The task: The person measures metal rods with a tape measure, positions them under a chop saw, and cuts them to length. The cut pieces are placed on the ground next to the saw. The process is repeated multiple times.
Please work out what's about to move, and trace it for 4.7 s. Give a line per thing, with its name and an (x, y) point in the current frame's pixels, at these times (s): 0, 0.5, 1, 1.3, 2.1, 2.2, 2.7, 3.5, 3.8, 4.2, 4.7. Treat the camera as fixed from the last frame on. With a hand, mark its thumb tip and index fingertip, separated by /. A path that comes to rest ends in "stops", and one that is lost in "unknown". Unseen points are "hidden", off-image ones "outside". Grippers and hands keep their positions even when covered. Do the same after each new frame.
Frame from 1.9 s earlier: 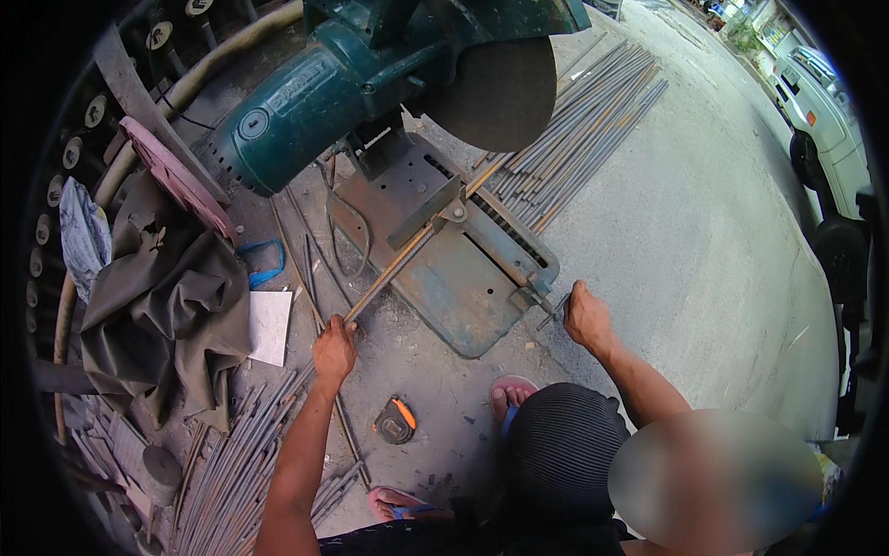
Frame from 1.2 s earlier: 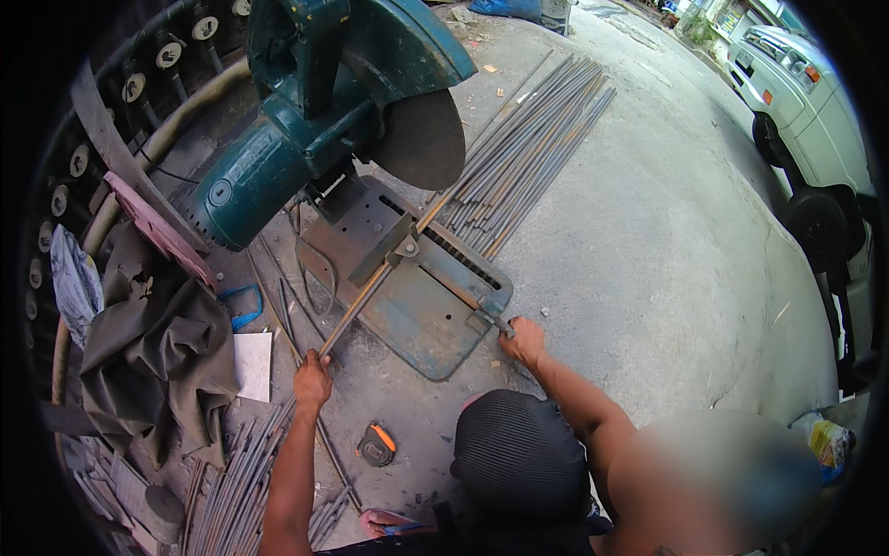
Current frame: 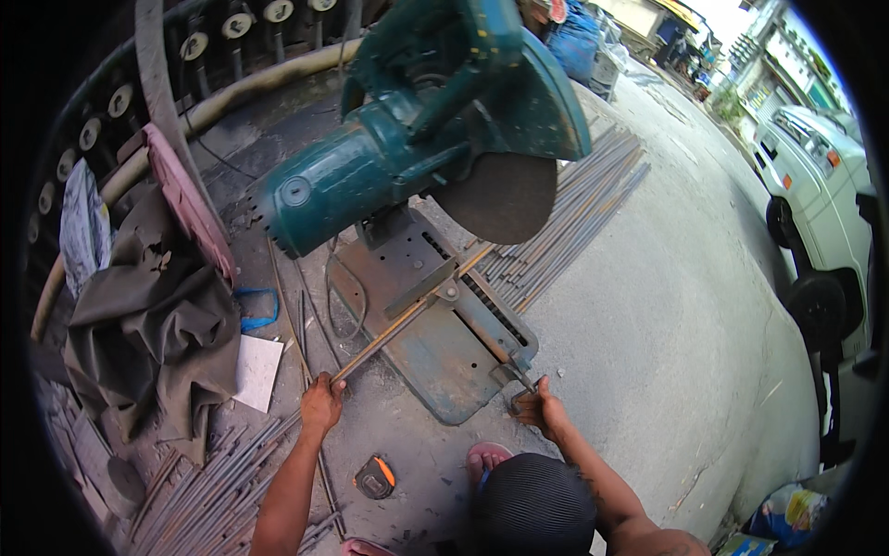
teal chop saw: (424, 146) (410, 139) (415, 188) (453, 242) (446, 285) (445, 287) (456, 290) (461, 287) (459, 288) (461, 283) (472, 275)
long rusty metal rods: (392, 331) (287, 390) stops
left hand: (341, 386)/(327, 383) (323, 509)/(297, 483) outside outside outside outside outside outside outside outside outside
right hand: (546, 374)/(526, 398) (398, 7)/(408, 12) (418, 171)/(433, 180) (479, 221)/(497, 229) (511, 299)/(524, 298) (511, 302)/(524, 298) (514, 330)/(534, 311) (522, 328)/(533, 314) (517, 328)/(531, 314) (523, 325)/(539, 311) (528, 319)/(542, 304)

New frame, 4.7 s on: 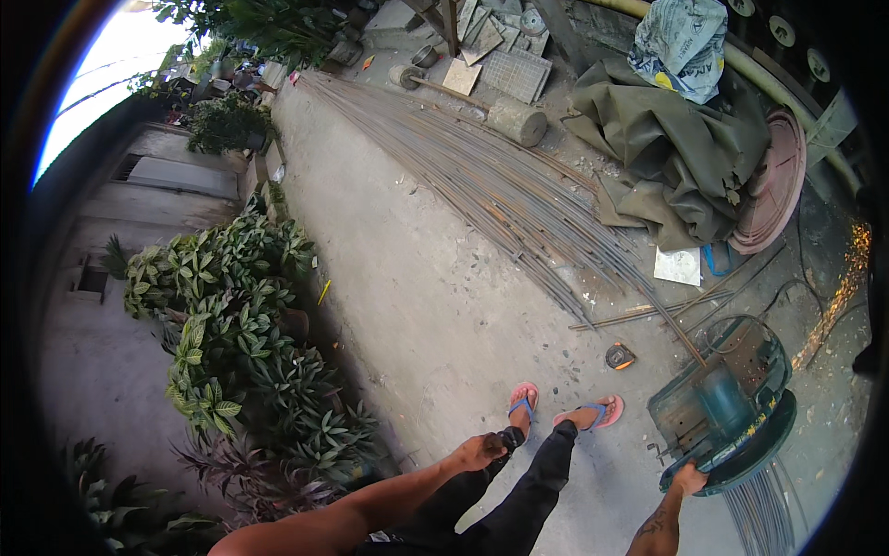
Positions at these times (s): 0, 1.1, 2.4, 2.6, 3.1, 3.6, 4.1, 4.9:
left hand: (505, 454)/(502, 449) (502, 459)/(497, 460) (500, 465)/(495, 463) (503, 466)/(498, 463) (497, 463)/(491, 462) stops

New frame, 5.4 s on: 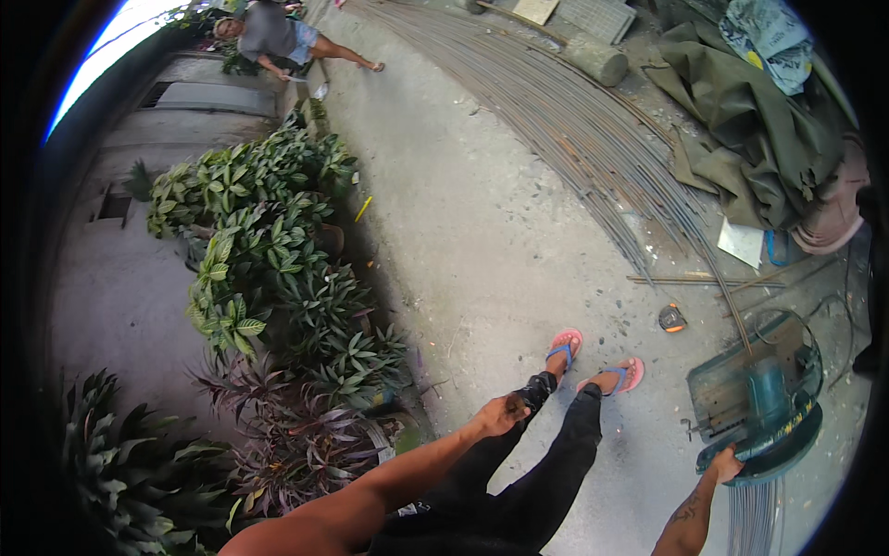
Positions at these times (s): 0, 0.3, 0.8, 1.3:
teal chop saw: (768, 414) (784, 417) (810, 404) (807, 393)
left hand: (529, 412)/(520, 411) (514, 409)/(509, 409) (439, 360)/(436, 358) (527, 336)/(518, 330)
right hand: (726, 448)/(734, 454) (763, 450)/(768, 467) (796, 457)/(822, 458) (555, 523)/(558, 518)

